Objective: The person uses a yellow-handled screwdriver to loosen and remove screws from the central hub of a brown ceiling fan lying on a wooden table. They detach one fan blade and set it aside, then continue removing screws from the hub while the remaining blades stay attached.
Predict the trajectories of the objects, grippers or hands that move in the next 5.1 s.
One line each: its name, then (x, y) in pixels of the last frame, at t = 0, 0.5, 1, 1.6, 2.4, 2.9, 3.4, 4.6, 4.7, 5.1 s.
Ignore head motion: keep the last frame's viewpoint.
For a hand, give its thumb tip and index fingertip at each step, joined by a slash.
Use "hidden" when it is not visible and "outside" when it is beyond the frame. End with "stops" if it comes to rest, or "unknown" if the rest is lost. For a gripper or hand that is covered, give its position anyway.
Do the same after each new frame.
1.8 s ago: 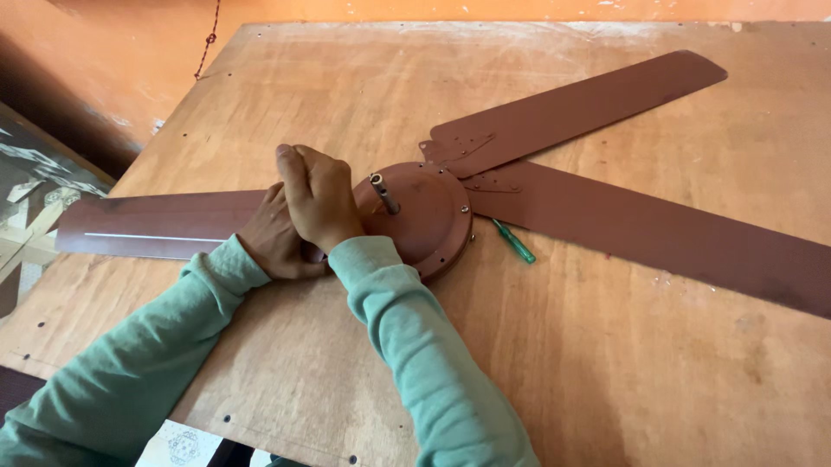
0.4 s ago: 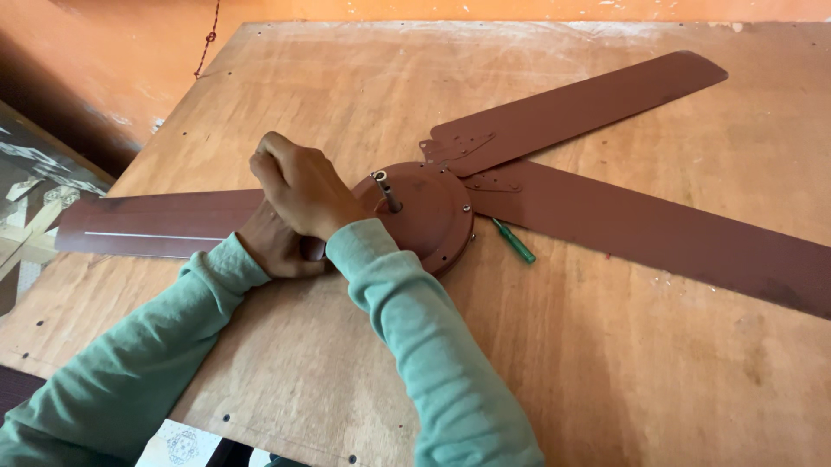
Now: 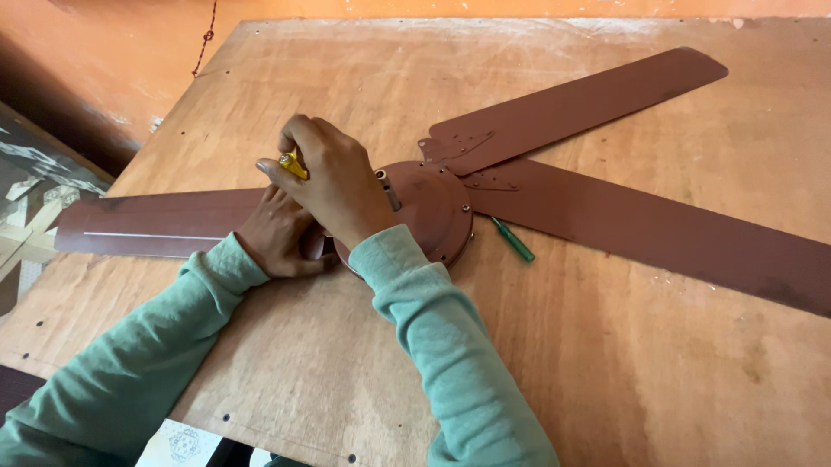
left hand: (329, 265)/(341, 210) (328, 263)/(340, 214) (332, 263)/(343, 205) (332, 266)/(342, 211) (323, 237)/(330, 220) (320, 233)/(326, 217) (321, 234)/(313, 189) (327, 235)/(329, 214) stops
right hand: (257, 164)/(293, 149) (279, 170)/(276, 161) (282, 169)/(285, 168) (286, 170)/(278, 168) (297, 170)/(277, 143) (275, 178)/(277, 166) (273, 181)/(276, 173) (284, 170)/(288, 171) (276, 170)/(285, 166) (273, 174)/(279, 170)

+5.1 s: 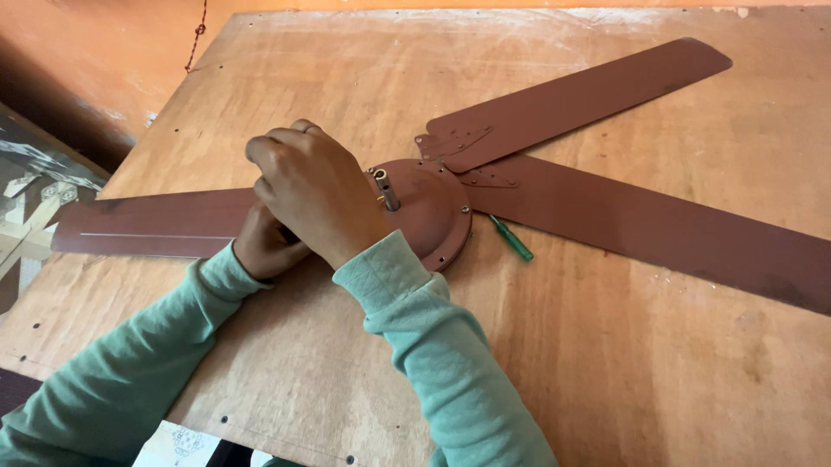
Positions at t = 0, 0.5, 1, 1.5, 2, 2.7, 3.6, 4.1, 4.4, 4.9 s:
yellow-handled screwdriver: hidden (274, 166) (246, 211) (227, 215) (235, 206) hidden hidden hidden (261, 164) (268, 162)
left hand: (323, 236)/(325, 211) (320, 233)/(322, 212) (310, 226)/(308, 202) (299, 213)/(308, 192) (306, 212)/(317, 190) (316, 229)/(315, 213) (321, 230)/(323, 214) (313, 235)/(314, 211) (320, 230)/(320, 208) (315, 229)/(321, 203)
right hand: (266, 173)/(272, 169) (281, 162)/(269, 152) (275, 216)/(257, 205) (253, 214)/(228, 195) (243, 222)/(208, 192) (299, 168)/(300, 160) (278, 167)/(266, 147) (252, 170)/(257, 165) (261, 166)/(257, 150) (260, 172)/(255, 155)

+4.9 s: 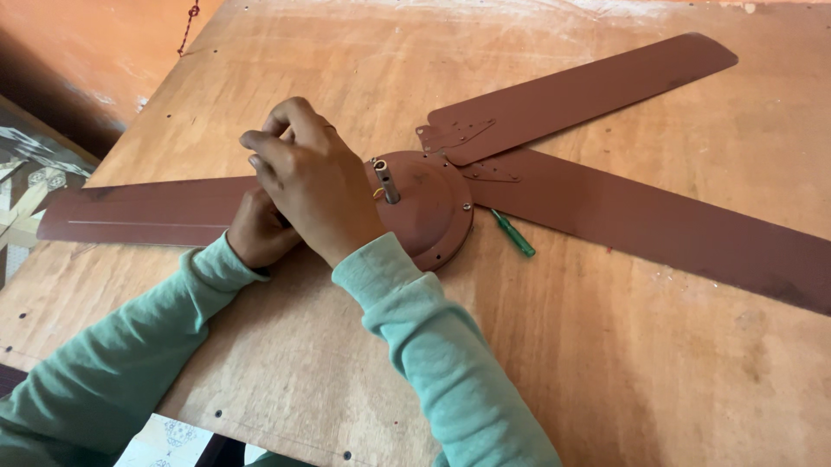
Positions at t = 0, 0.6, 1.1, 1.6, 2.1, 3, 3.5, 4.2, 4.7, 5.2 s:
yellow-handled screwdriver: (268, 152) (277, 150) hidden hidden hidden (275, 157) (298, 131) hidden hidden (287, 158)
left hand: (315, 222)/(321, 195) (316, 223)/(315, 191) (316, 221)/(315, 201) (320, 217)/(320, 183) (314, 220)/(312, 177) (317, 218)/(319, 199) stops
right hand: (259, 162)/(254, 145) (274, 168)/(270, 159) (272, 155)/(253, 125) (269, 162)/(266, 156) (260, 163)/(261, 151) (263, 154)/(270, 139) (264, 151)/(276, 141) (268, 146)/(272, 143) (275, 150)/(276, 138) (274, 152)/(277, 136)

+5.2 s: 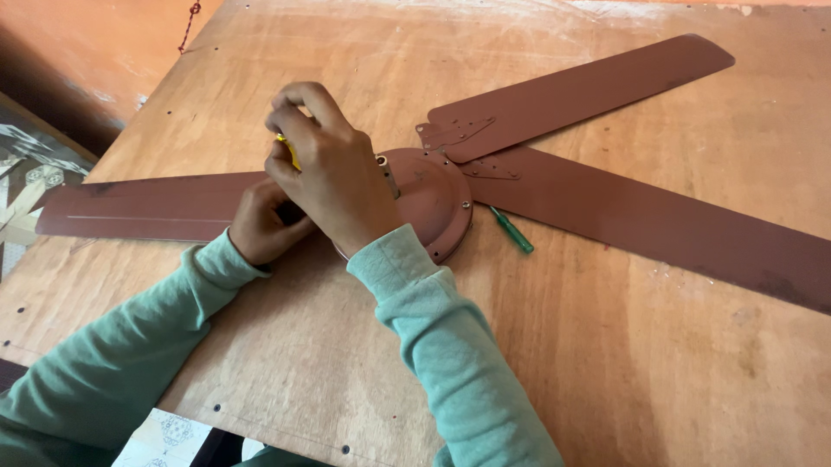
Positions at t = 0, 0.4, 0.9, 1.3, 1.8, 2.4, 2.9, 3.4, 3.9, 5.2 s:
yellow-handled screwdriver: (291, 153) (295, 150) (299, 145) (302, 148) (304, 148) (310, 143) (304, 144) (301, 145) (320, 111) (579, 194)
left hand: (320, 214)/(320, 195) (319, 212)/(320, 198) (320, 212)/(324, 196) (327, 212)/(328, 197) (323, 211)/(327, 196) (328, 214)/(327, 200) (323, 214)/(332, 197) (323, 215)/(332, 197) (328, 208)/(318, 191) (350, 325)/(364, 302)
right hand: (278, 147)/(281, 131) (273, 138)/(279, 132) (277, 135)/(284, 122) (287, 135)/(277, 111) (288, 133)/(281, 114) (300, 132)/(290, 114) (285, 139)/(286, 118) (285, 141)/(279, 118) (305, 90)/(293, 55) (498, 157)/(525, 147)

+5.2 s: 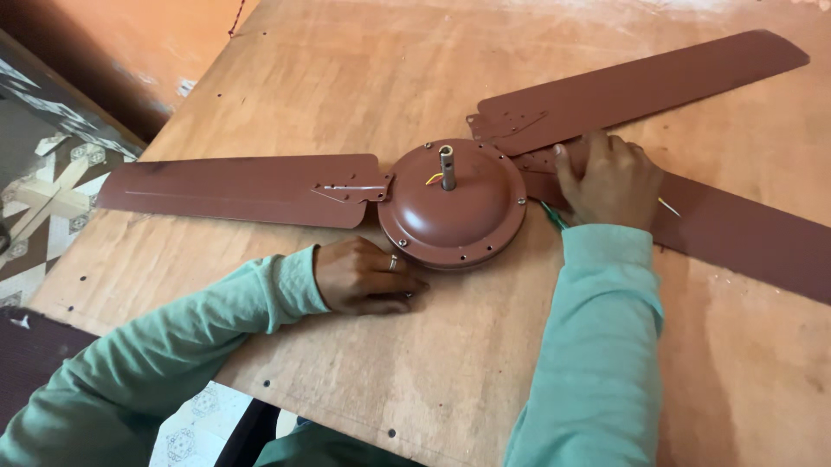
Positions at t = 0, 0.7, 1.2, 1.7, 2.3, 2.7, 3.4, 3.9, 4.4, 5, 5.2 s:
yellow-handled screwdriver: (645, 191) (647, 191) (645, 189) (644, 190) (646, 190) (636, 164) (554, 175) (541, 136) (546, 138) (531, 130) (531, 136)
brown fan blade: (247, 188) (240, 188) (242, 181) (259, 160) (277, 152) (299, 143) (283, 153) stops
left hand: (406, 312)/(420, 289) (286, 234)/(317, 144) (267, 220)/(302, 141) (317, 182)/(310, 117) (352, 143)/(334, 104) (376, 121)/(363, 81) (462, 207)/(474, 136) (470, 203)/(466, 148) (469, 202)/(463, 150) (471, 200)/(464, 146) (472, 197)/(462, 143)
right hand: (559, 148)/(590, 138) (558, 144)/(591, 149) (559, 146)/(588, 154) (557, 148)/(588, 154) (558, 146)/(588, 157) (594, 135)/(603, 131) (551, 143)/(577, 141) (545, 100)/(576, 99) (549, 94)/(583, 102) (530, 71)/(549, 98) (542, 66)/(517, 88)

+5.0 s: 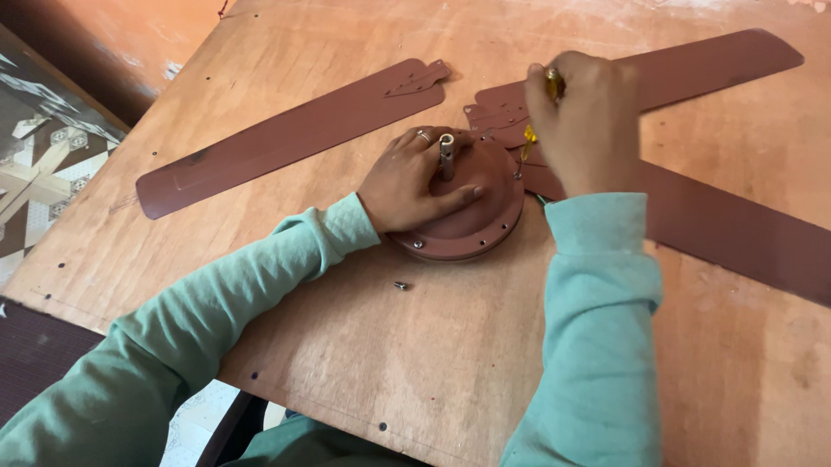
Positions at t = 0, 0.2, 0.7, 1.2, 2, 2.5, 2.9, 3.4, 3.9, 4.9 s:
yellow-handled screwdriver: (536, 123) (536, 129) (534, 144) (533, 157) (528, 168) hidden hidden hidden hidden (521, 175)
left hand: (475, 192)/(468, 138) (476, 189)/(466, 136) (479, 191)/(460, 142) (478, 194)/(466, 144) (463, 198)/(476, 143) (474, 188)/(455, 135) (475, 186)/(448, 138) (475, 189)/(451, 134) (475, 189)/(454, 134) (460, 196)/(479, 141)
right hand: (537, 64)/(555, 92) (549, 60)/(523, 81) (561, 52)/(558, 89) (569, 70)/(576, 108) (564, 79)/(576, 117) (576, 41)/(550, 81) (586, 35)/(561, 89) (563, 44)/(542, 94) (579, 53)/(568, 96) (553, 75)/(569, 119)

